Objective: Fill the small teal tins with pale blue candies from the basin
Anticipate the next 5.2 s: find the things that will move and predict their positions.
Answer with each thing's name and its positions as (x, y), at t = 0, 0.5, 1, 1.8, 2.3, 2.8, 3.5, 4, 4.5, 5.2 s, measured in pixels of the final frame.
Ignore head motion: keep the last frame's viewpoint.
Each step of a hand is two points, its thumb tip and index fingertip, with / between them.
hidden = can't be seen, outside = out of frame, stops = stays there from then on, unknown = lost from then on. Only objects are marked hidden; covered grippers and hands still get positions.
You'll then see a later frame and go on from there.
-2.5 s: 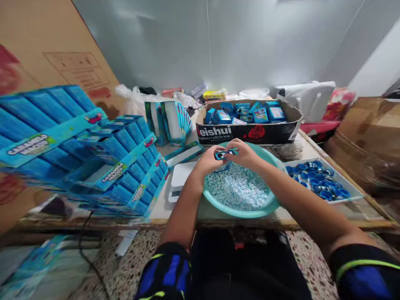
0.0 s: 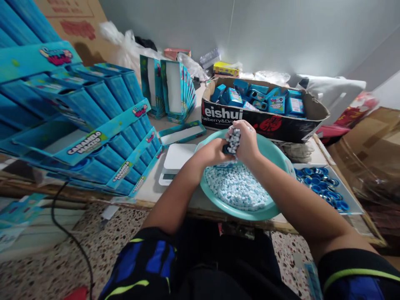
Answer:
small teal candy tin: (227, 151) (227, 148) (225, 147) (223, 145) (224, 144) (224, 137) (228, 144) (231, 151) stops
handful of pale blue candies: hidden hidden hidden hidden hidden hidden (237, 187) (245, 136) (236, 140) (234, 142)
right hand: (233, 122)/(237, 128) (235, 118)/(239, 128) (232, 114)/(224, 128) (228, 137)/(224, 141) (224, 131)/(222, 130) (236, 185)/(237, 172) (231, 193)/(229, 187) (247, 119)/(251, 123) (241, 122)/(240, 127) (244, 116)/(236, 130)

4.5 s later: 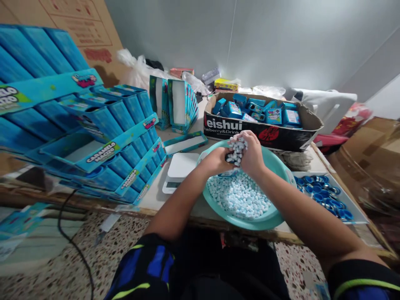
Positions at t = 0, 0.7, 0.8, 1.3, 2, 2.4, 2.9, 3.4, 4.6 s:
small teal candy tin: (231, 158) (231, 160) (230, 157) (228, 155) (231, 158) (230, 156) (230, 155) (184, 146) (184, 155)
left hand: (239, 168)/(241, 160) (237, 165)/(239, 157) (238, 165)/(238, 157) (234, 158)/(232, 144) (235, 160)/(237, 153) (234, 155)/(234, 147) (234, 150)/(224, 145) (189, 144)/(179, 129) (166, 127)/(173, 132)
right hand: (242, 134)/(241, 138) (244, 128)/(237, 141) (247, 127)/(240, 141) (234, 148)/(234, 150) (228, 152)/(225, 154) (244, 138)/(241, 137) (240, 141)/(237, 146) (219, 178)/(220, 168) (223, 181)/(221, 172)

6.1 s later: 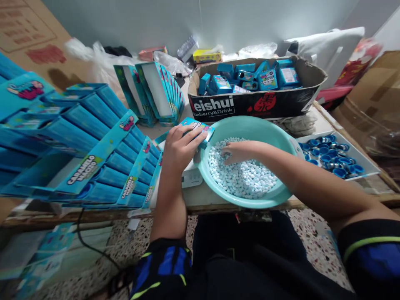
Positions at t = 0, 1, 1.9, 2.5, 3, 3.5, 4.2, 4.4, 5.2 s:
small teal candy tin: (198, 133) (195, 138) (182, 153) stops
white power bank: hidden hidden hidden hidden hidden hidden (72, 226) (71, 226) outside
left hand: (200, 142)/(210, 137) (196, 143)/(195, 132) (151, 126)/(154, 121) (123, 169)/(127, 160) unknown

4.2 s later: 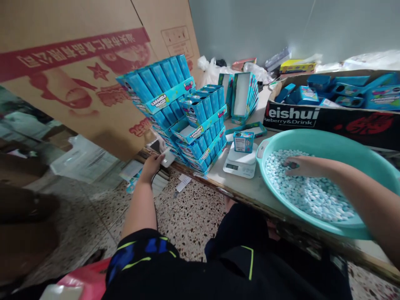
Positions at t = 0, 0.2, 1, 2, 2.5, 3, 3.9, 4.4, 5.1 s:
white power bank: (168, 158) (167, 158) (149, 179) (207, 258) (209, 248) (211, 248) (215, 182) (225, 167) (230, 149)
left hand: (166, 155)/(163, 162) (168, 155)/(165, 161) (145, 176)/(139, 163) (171, 178)/(178, 182) (179, 180)/(183, 186) (201, 186)/(204, 180) (217, 190)/(208, 172) (223, 173)/(217, 160) (221, 156)/(219, 148)
right hand: (284, 172)/(284, 168) (284, 172)/(284, 168) (285, 160)/(285, 157) (219, 275)/(211, 238) (216, 261)/(212, 232) (218, 263)/(215, 234) (255, 206)/(250, 189) (307, 200)/(307, 187) (306, 190)/(301, 186)

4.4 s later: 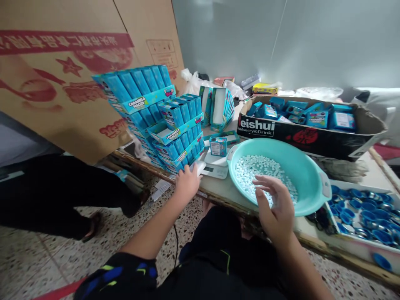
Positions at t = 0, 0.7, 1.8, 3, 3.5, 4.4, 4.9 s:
small teal candy tin: (218, 147) (218, 147) (222, 141) (224, 137) (224, 136) (234, 133) (237, 136)
white power bank: (199, 168) (204, 153) (204, 142) stops
left hand: (200, 176)/(195, 164) (198, 160)/(198, 153) (223, 143)/(218, 134) (212, 132)/(214, 131) (225, 142)/(219, 136) (231, 144)/(241, 142) (234, 146)/(244, 149)
right hand: (259, 192)/(258, 180) (265, 188)/(264, 186) (250, 186)/(247, 174) (269, 175)/(265, 178) (268, 176)/(265, 177) (265, 175)/(263, 175) (265, 176)/(263, 174)

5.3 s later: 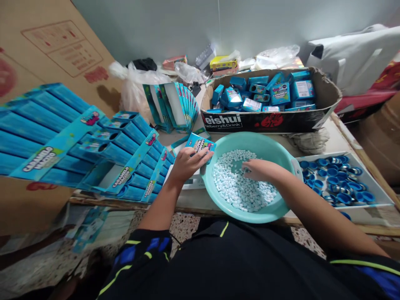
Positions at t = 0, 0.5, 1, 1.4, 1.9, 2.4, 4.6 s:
small teal candy tin: (201, 148) (188, 155) (185, 160) (185, 160) (185, 160) (177, 171) hidden
left hand: (201, 157)/(212, 153) (194, 159)/(183, 151) (159, 162)/(154, 158) (146, 172)/(141, 166) (160, 167)/(157, 161) (175, 166)/(171, 162) unknown
right hand: (245, 174)/(242, 171) (244, 178)/(243, 173) (250, 195)/(243, 179) (251, 201)/(243, 187) (251, 193)/(247, 188) (251, 188)/(248, 184) unknown

